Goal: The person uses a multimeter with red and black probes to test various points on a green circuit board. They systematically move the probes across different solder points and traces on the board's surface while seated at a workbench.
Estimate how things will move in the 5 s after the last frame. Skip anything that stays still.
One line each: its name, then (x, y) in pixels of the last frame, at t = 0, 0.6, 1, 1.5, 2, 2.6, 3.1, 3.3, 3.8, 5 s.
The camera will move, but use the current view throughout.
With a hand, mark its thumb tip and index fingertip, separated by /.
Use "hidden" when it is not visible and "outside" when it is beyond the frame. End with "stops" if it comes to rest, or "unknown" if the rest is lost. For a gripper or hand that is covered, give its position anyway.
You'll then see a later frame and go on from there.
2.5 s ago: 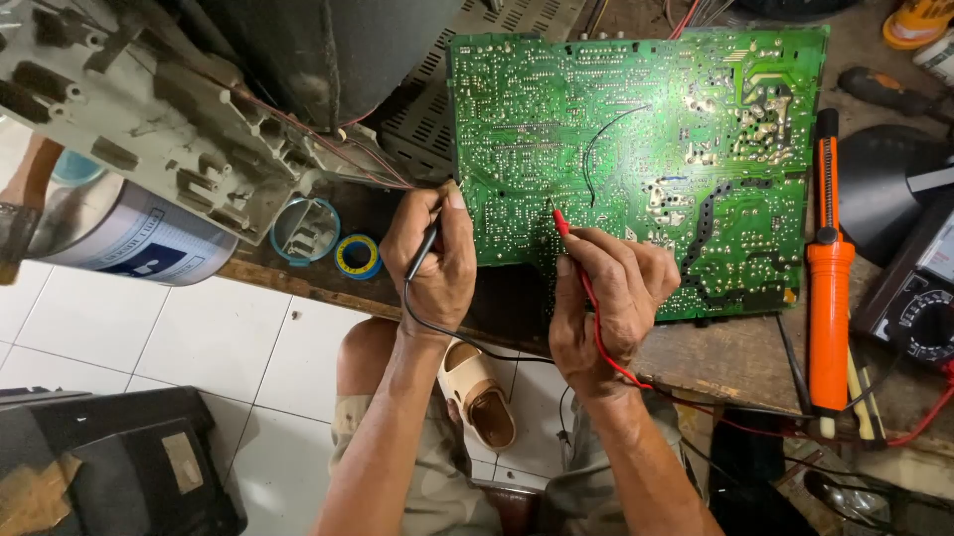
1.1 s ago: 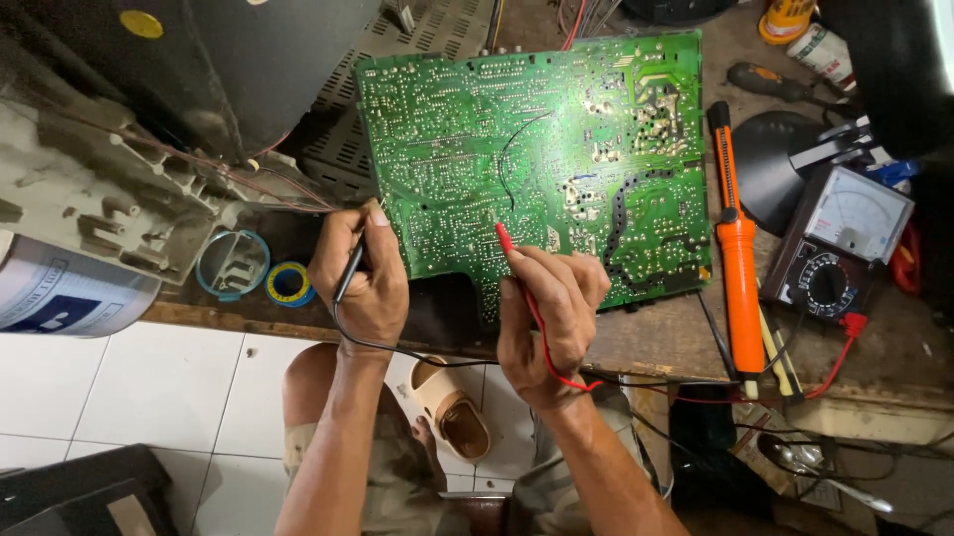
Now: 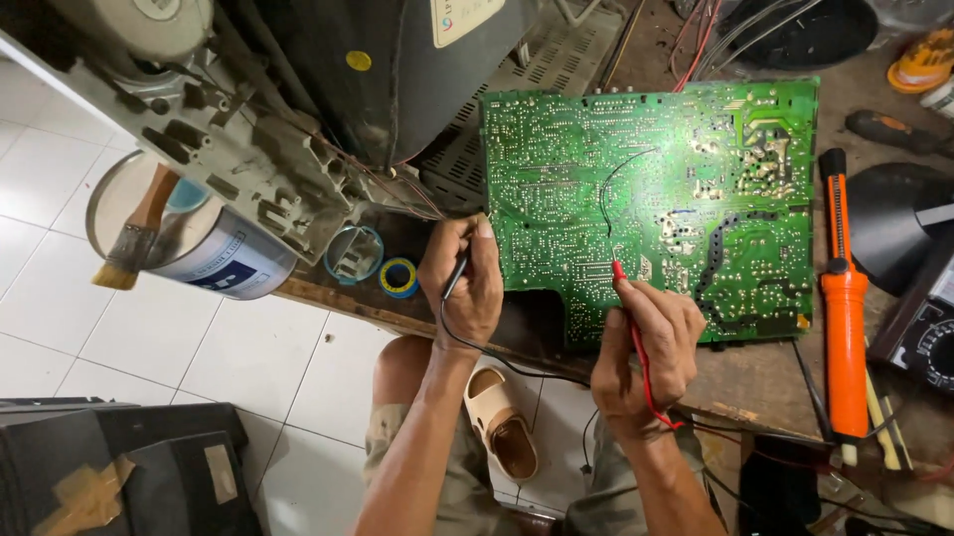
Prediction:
red multimeter probe: (622, 281) (621, 260) (620, 262) (619, 261) (618, 261) (611, 263) (610, 263) (609, 263) (607, 263) (600, 263)
right hand: (612, 308)/(619, 283) (613, 284)/(619, 262) (611, 286)/(617, 264) (609, 286)/(615, 265) (608, 285)/(615, 263) (605, 284)/(612, 266) (604, 284)/(611, 264) (605, 284)/(610, 264) (604, 285)/(609, 265) (597, 281)/(601, 262)

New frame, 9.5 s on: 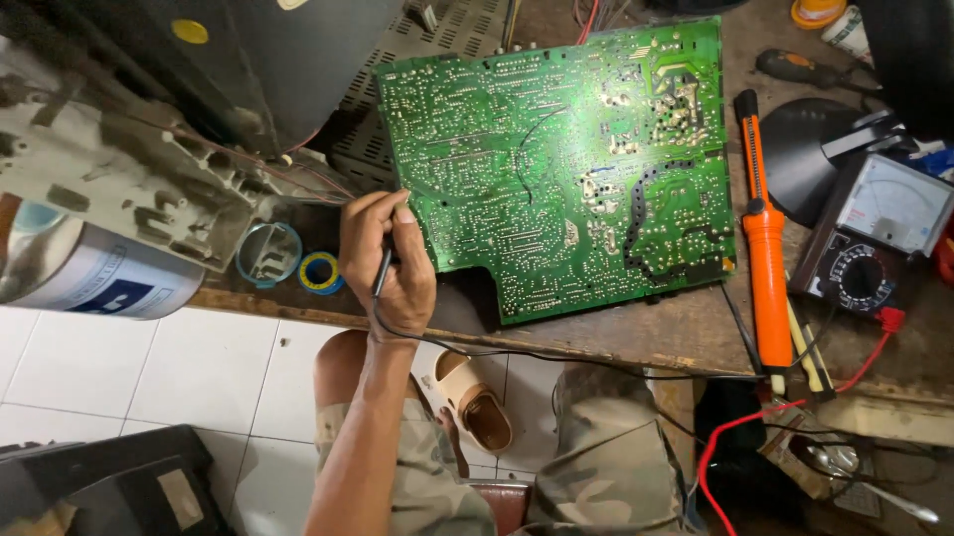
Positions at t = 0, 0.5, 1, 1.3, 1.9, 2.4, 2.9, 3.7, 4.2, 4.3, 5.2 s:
red multimeter probe: hidden hidden (578, 398) (527, 254) (494, 237) (486, 238) (486, 241) (498, 237) (500, 227) (502, 222) (493, 230)

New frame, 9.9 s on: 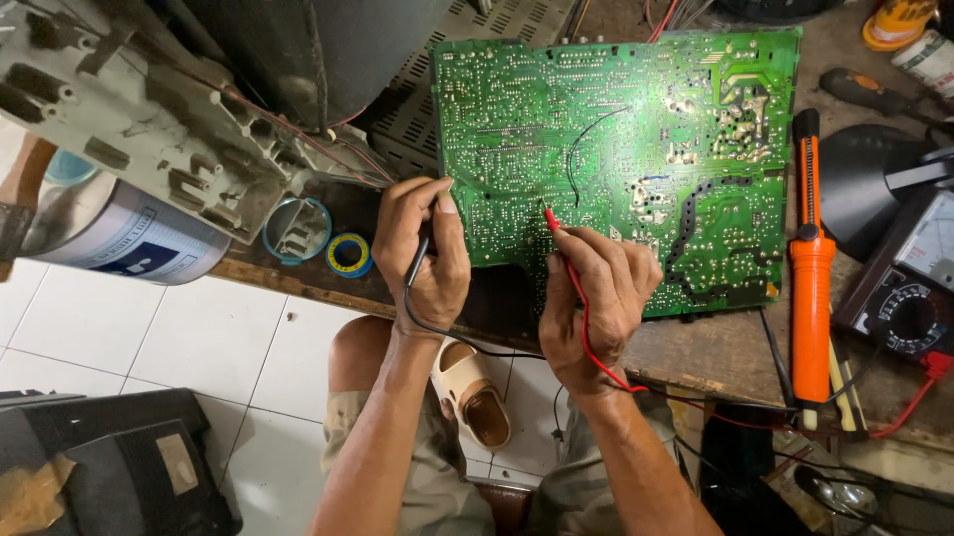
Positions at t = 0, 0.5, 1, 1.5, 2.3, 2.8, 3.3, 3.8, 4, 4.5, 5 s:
red multimeter probe: (556, 231) (556, 232) (529, 234) (524, 212) (516, 213) (516, 213) (519, 213) stops
right hand: (555, 252)/(554, 235) (553, 257)/(554, 237) (526, 257)/(526, 234) (523, 232)/(522, 216) (516, 227)/(514, 212) (517, 229)/(516, 215) (514, 218)/(510, 212) (522, 217)/(518, 213) (524, 223)/(518, 211) (533, 226)/(528, 213) (529, 224)/(526, 212)

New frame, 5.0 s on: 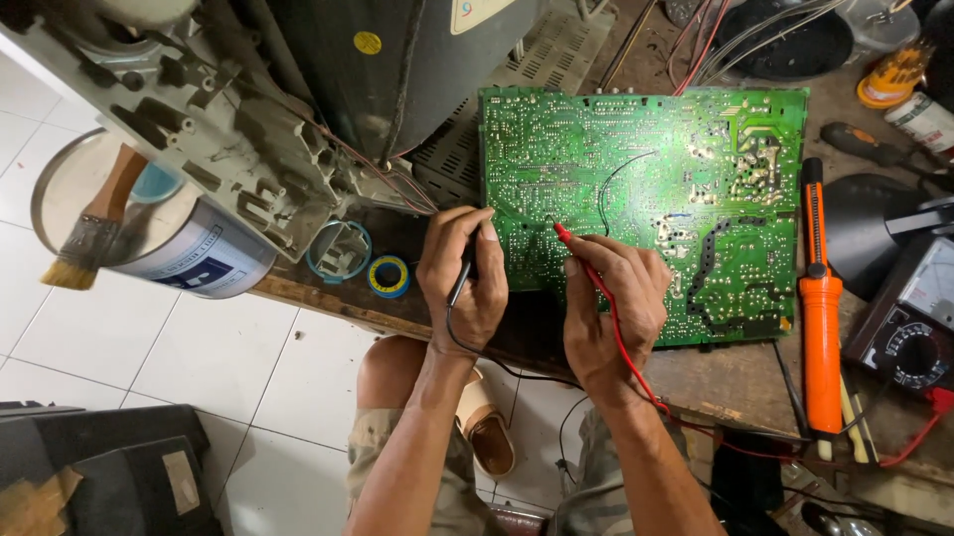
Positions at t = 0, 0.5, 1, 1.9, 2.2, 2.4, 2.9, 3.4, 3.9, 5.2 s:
right hand: (571, 254)/(570, 243) (577, 237)/(572, 241) (577, 236)/(575, 241) (576, 243)/(575, 242) (577, 247)/(573, 244) (583, 247)/(579, 242) (581, 245)/(575, 242) (577, 243)/(572, 244) (580, 235)/(577, 237) (579, 243)/(573, 243)

